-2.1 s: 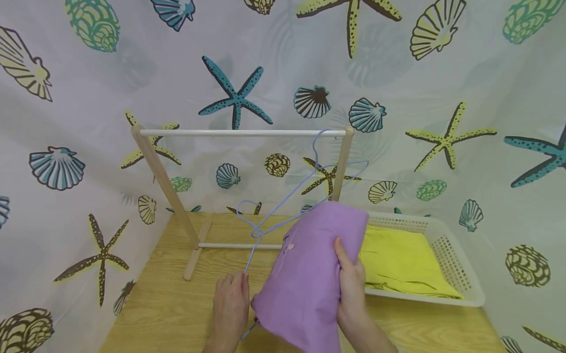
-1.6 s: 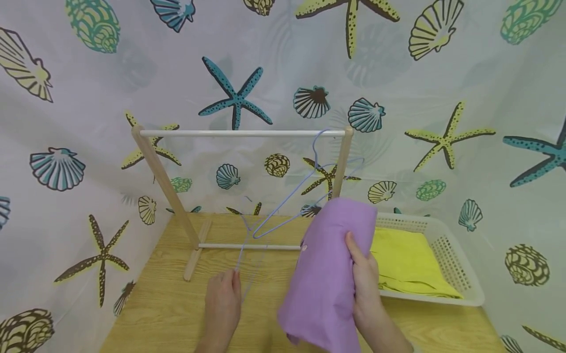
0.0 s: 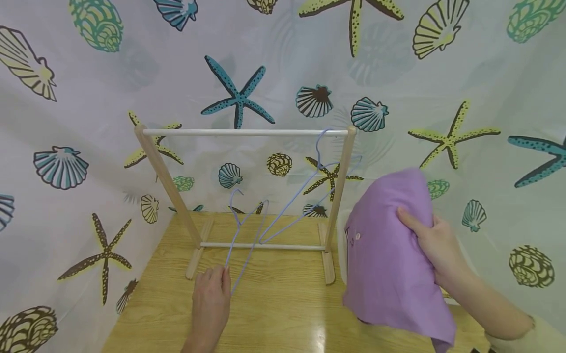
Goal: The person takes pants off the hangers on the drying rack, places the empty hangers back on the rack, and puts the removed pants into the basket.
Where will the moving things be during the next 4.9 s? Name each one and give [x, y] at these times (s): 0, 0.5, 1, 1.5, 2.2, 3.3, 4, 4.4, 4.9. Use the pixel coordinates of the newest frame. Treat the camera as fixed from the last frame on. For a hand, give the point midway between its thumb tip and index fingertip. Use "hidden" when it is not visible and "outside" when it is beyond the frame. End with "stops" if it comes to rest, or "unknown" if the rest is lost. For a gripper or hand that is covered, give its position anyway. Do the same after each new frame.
purple folded pants: [394, 255] [395, 232] [393, 223] [387, 226] [383, 231] [392, 238] [399, 241] [403, 243] [404, 246]
right hand: [395, 213] [401, 194] [398, 187] [387, 192] [383, 198] [399, 205] [410, 206] [419, 207] [429, 214]

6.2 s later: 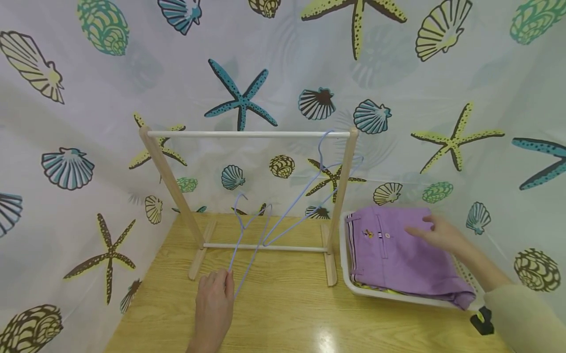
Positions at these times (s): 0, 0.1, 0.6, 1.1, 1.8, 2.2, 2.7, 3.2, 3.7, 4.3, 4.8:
purple folded pants: [404, 253] [403, 253] [401, 252] [400, 252] [400, 254] stops
right hand: [412, 220] [411, 224] [411, 249] [407, 258] [405, 255] [393, 229] [373, 224] [364, 231] [363, 238] [363, 238] [384, 227]

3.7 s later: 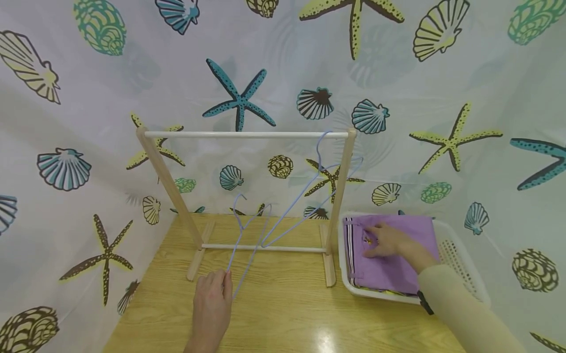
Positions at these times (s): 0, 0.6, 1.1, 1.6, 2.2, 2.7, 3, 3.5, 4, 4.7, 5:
right hand: [362, 238] [361, 238] [383, 228] [393, 236] [392, 242] [392, 242] [390, 235] [381, 212] [364, 199] [341, 198] [335, 197]

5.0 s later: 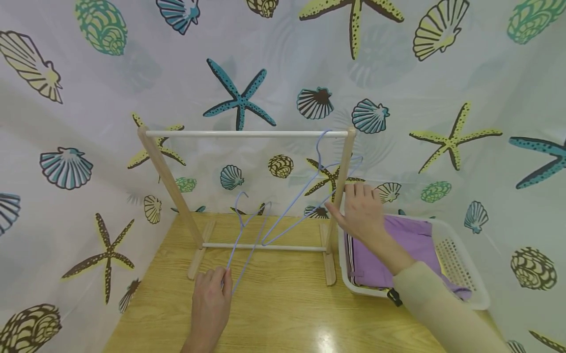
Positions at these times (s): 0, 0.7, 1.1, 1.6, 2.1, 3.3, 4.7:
light blue wire hanger: [242, 229] [243, 229] [243, 228] [242, 216] [237, 203] [239, 171] [254, 170]
left hand: [234, 272] [234, 271] [234, 270] [231, 259] [223, 250] [216, 221] [234, 215]

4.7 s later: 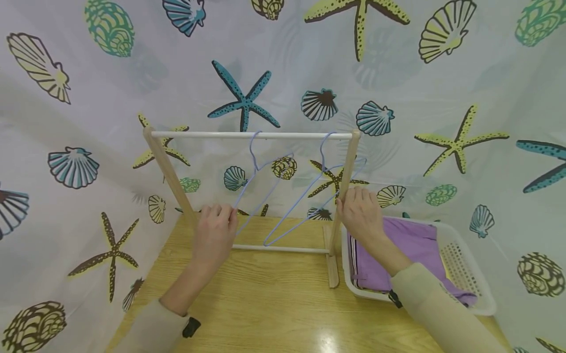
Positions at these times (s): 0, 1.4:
light blue wire hanger: [257, 172] [273, 171]
left hand: [237, 216] [252, 210]

